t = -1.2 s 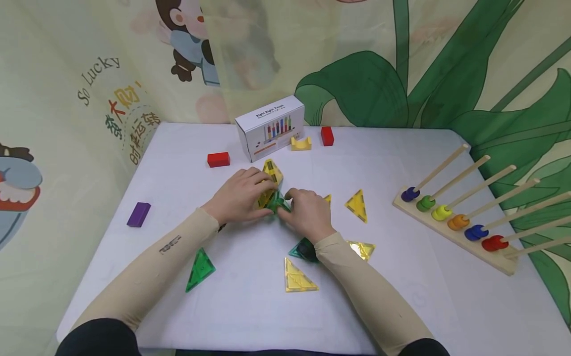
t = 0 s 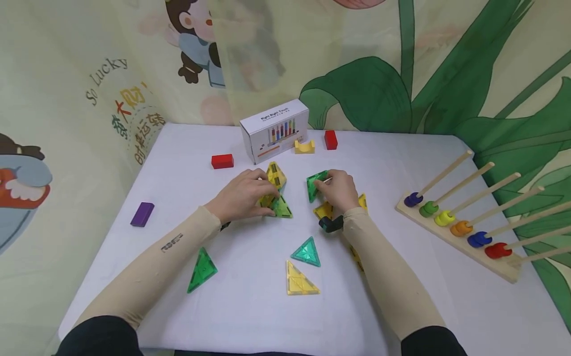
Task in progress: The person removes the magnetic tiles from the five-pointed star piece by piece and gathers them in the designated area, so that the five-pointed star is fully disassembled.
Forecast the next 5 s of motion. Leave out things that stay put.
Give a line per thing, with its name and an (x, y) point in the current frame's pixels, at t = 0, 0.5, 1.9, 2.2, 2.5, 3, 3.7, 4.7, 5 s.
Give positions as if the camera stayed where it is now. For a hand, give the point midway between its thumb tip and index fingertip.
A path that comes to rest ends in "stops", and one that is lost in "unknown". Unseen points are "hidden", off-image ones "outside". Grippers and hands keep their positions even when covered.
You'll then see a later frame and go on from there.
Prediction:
green triangular magnetic tile: (276, 205) (276, 205) (276, 212) (277, 213) (277, 216) (276, 217) (274, 218) (266, 229) (263, 230)
yellow triangular magnetic tile: (272, 172) (272, 172) (272, 171) (272, 171) (274, 176) (268, 172) (268, 172) (274, 192) (274, 192)
left hand: (275, 207) (276, 207) (270, 202) (270, 202) (269, 202) (267, 199) (266, 200) (264, 222) (266, 227)
right hand: (317, 184) (305, 184) (277, 204) (279, 205) (279, 208) (278, 210) (276, 211) (271, 220) (270, 220)

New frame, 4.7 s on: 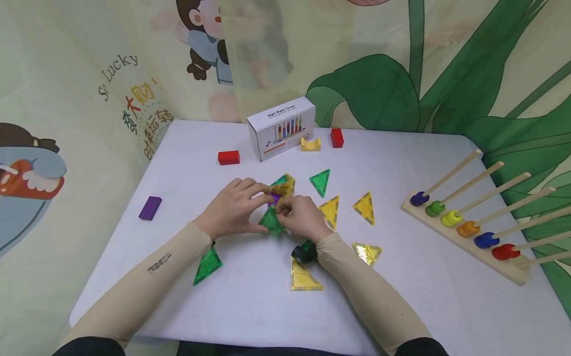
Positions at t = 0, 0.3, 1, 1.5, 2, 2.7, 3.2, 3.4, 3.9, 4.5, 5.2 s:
green triangular magnetic tile: (271, 222) (268, 222) (240, 215) (225, 220) (216, 210) stops
light green triangular magnetic tile: hidden hidden (263, 238) (249, 268) stops
yellow triangular magnetic tile: (287, 195) (287, 195) (287, 195) (287, 195) (284, 198) (291, 195) (325, 177) (351, 175) (350, 167) stops
yellow triangular magnetic tile: hidden hidden hidden hidden hidden hidden (273, 196) (272, 197) (273, 201) (273, 206) (273, 211)
purple triangular magnetic tile: (275, 199) (275, 199) (275, 199) (275, 199) (273, 201) (280, 211) stops
yellow triangular magnetic tile: (289, 182) (289, 182) (289, 182) (289, 182) (289, 181) (280, 186) stops
left hand: (269, 219) (271, 223) (241, 212) (223, 211) (273, 189) (272, 205) (271, 207) (270, 209) (271, 213) (271, 209) (272, 206)
right hand: (276, 217) (275, 217) (266, 235) (257, 265) (278, 217) (289, 207) (326, 182) (352, 175) (357, 171) (283, 196) (277, 198)

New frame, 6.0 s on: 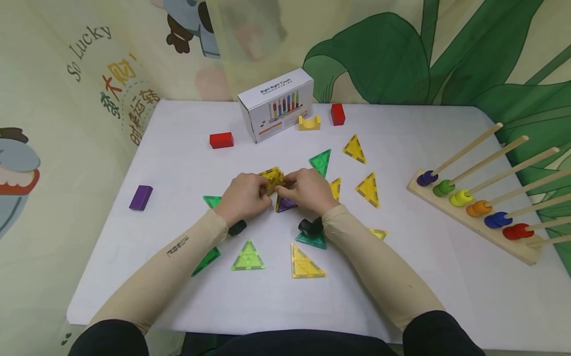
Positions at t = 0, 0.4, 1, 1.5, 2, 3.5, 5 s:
yellow triangular magnetic tile: (277, 201) (277, 203) (278, 200) (274, 208) (264, 200) (254, 222) (254, 222)
yellow triangular magnetic tile: (277, 175) (279, 177) (279, 167) (278, 167) (278, 167) (278, 167) (285, 162)
yellow triangular magnetic tile: (269, 181) (271, 181) (272, 173) (272, 177) (272, 177) (272, 177) (261, 171)
teal triangular magnetic tile: hidden hidden hidden (265, 172) (265, 172) (265, 172) (267, 189)
left hand: (265, 197) (267, 189) (268, 180) (277, 198) (264, 192) (258, 186) (257, 188)
right hand: (277, 186) (278, 190) (275, 196) (273, 203) (275, 201) (289, 193) (288, 170)

